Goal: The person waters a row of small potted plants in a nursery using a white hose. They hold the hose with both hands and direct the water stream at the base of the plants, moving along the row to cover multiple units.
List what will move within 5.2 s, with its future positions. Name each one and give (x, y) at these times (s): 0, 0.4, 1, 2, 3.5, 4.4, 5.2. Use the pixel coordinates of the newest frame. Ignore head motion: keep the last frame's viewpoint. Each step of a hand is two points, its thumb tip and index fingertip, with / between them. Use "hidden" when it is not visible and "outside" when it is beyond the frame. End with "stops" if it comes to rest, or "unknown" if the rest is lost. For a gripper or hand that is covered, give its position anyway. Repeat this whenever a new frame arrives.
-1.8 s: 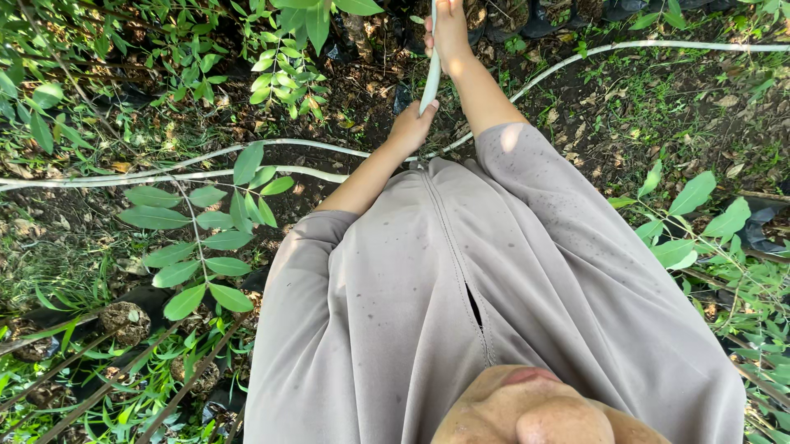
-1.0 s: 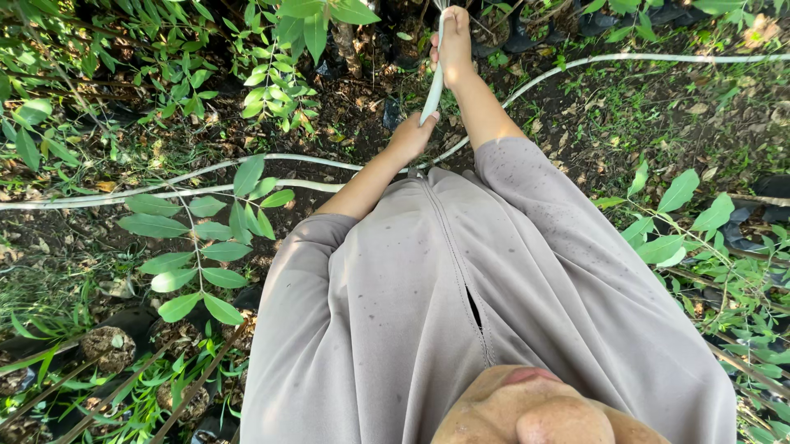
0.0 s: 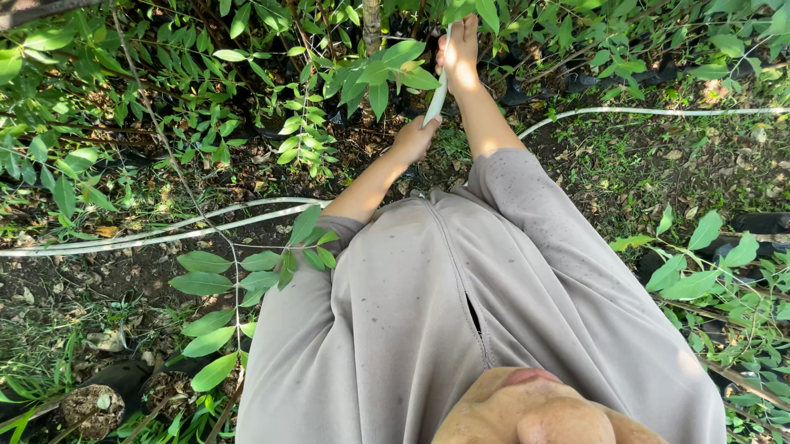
white garden hose: (438, 99) (438, 89) (438, 85) (435, 87) (439, 126) (434, 135) (431, 132)
left hand: (439, 117)/(434, 131) (439, 109)/(434, 122) (439, 104)/(432, 118) (437, 105)/(432, 115) (439, 145)/(433, 158) (434, 153)/(426, 161) (432, 149)/(426, 162)
right hand: (458, 21)/(455, 18) (458, 8)/(450, 16) (472, 1)/(447, 14) (440, 20)/(438, 21) (452, 57)/(446, 60) (444, 72)/(439, 74) (437, 72)/(431, 75)

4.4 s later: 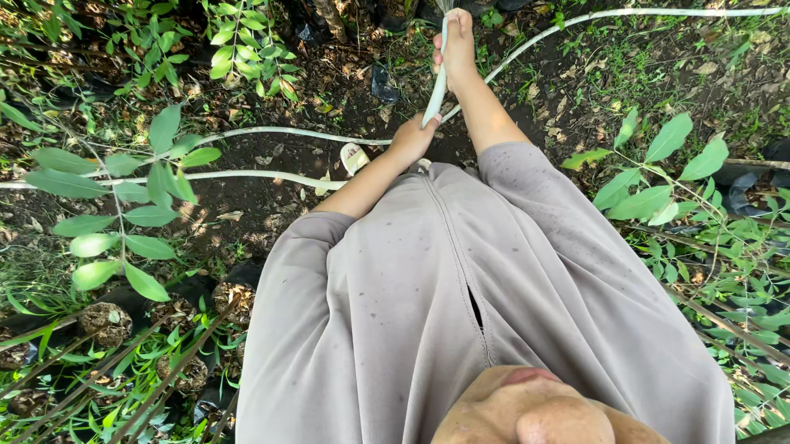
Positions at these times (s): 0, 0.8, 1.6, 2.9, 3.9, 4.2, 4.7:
white garden hose: (438, 95) (434, 91) (435, 92) (438, 115) (436, 122) stops
left hand: (438, 117)/(428, 124) (435, 113)/(428, 126) (433, 110)/(427, 131) (437, 134)/(429, 156) (437, 139)/(429, 161) stops
right hand: (453, 17)/(446, 19) (444, 17)/(437, 20) (442, 16)/(436, 18) (445, 55)/(440, 56) (443, 67)/(438, 69) (446, 70)/(442, 72) (447, 76)/(443, 75)

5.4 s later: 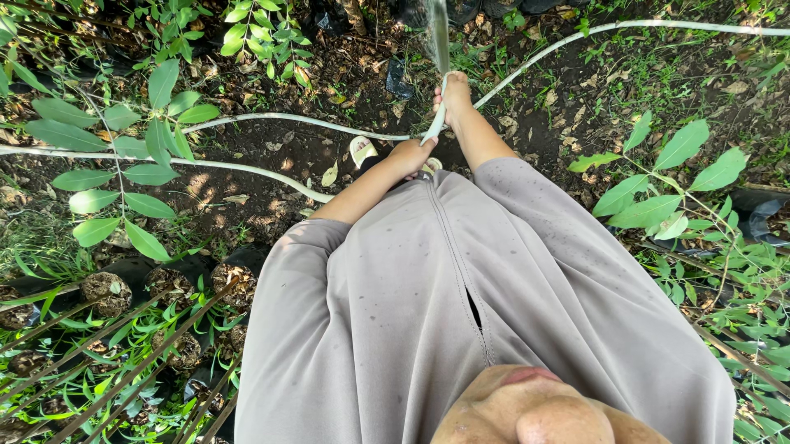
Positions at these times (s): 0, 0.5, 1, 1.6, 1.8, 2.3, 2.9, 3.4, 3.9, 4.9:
white garden hose: (437, 123) (436, 121) (437, 112) (442, 100) (440, 99) (436, 95) (442, 97) (442, 101) (442, 101) (443, 111)
left hand: (435, 138)/(423, 163) (434, 137)/(422, 163) (436, 129)/(424, 154) (438, 121)/(422, 146) (437, 120)/(423, 143) (434, 113)/(424, 136) (436, 116)/(425, 139) (438, 119)/(427, 141) (437, 120)/(425, 142) (437, 128)/(424, 149)
right hand: (451, 71)/(445, 72) (449, 70)/(444, 71) (452, 59)/(446, 58) (460, 48)/(454, 47) (457, 44)/(451, 42) (453, 29)/(448, 27) (464, 36)/(459, 35) (467, 39)/(462, 38) (468, 42)/(462, 41) (467, 59)/(464, 58)

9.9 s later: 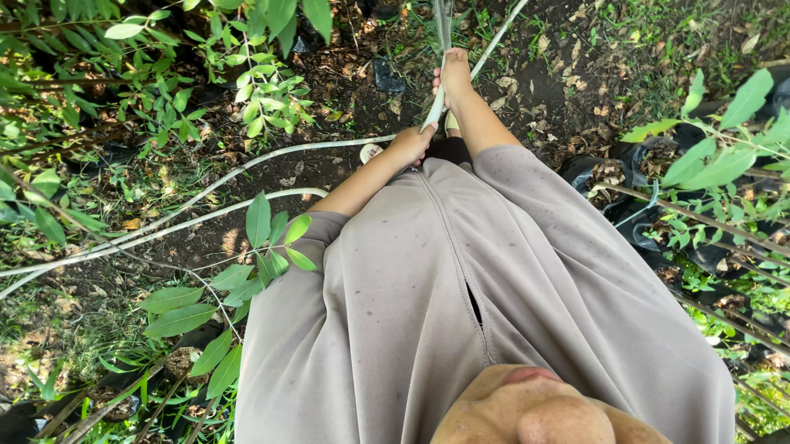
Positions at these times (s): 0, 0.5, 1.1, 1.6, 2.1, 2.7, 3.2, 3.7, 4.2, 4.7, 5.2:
white garden hose: (436, 107) (449, 106) (449, 97) (452, 96) (455, 94) (456, 84) (453, 81) stops
left hand: (434, 122)/(426, 148) (447, 122)/(436, 149) (449, 114)/(440, 145) (452, 114)/(445, 142) (455, 112)/(446, 140) (455, 103)/(447, 125) (452, 99)/(443, 123) (452, 101)/(442, 128) (451, 103)/(443, 129) (449, 99)/(446, 112) (448, 101)/(444, 114)
right hand: (450, 51)/(445, 51) (467, 47)/(462, 47) (456, 39)/(449, 39) (461, 37)/(453, 38) (463, 34)/(457, 35) (467, 19)/(460, 19) (466, 16)/(460, 16) (466, 22)/(462, 22) (466, 21)/(461, 23) (459, 10)/(453, 10) (456, 13)/(451, 13)

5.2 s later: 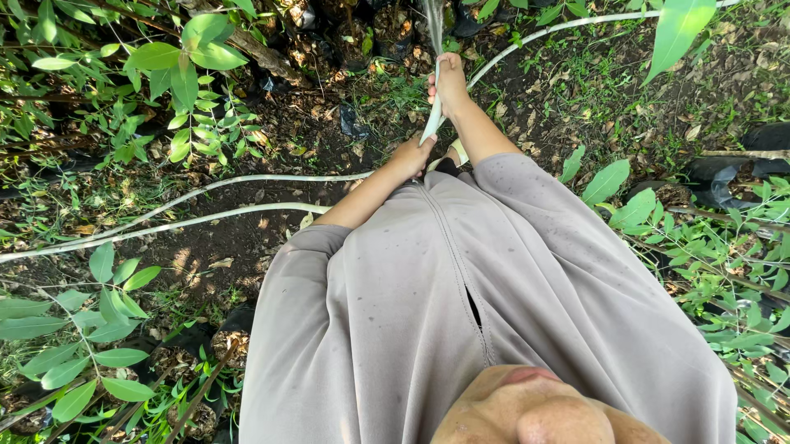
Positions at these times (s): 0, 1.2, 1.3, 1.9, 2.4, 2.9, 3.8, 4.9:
white garden hose: (433, 118) (431, 111) (430, 108) (423, 106) (424, 99) (423, 100) (425, 93) (424, 86)
left hand: (433, 135)/(428, 147) (433, 129)/(426, 147) (431, 128)/(423, 146) (423, 125)/(412, 141) (423, 119)/(415, 142) (423, 121)/(417, 144) (425, 115)/(417, 134) (427, 107)/(421, 129)
right hand: (443, 58)/(438, 58) (438, 45)/(434, 47) (437, 42)/(432, 43) (431, 38)/(426, 37) (434, 30)/(430, 31) (432, 31)/(428, 31) (430, 19)/(426, 21) (428, 7)/(421, 10)

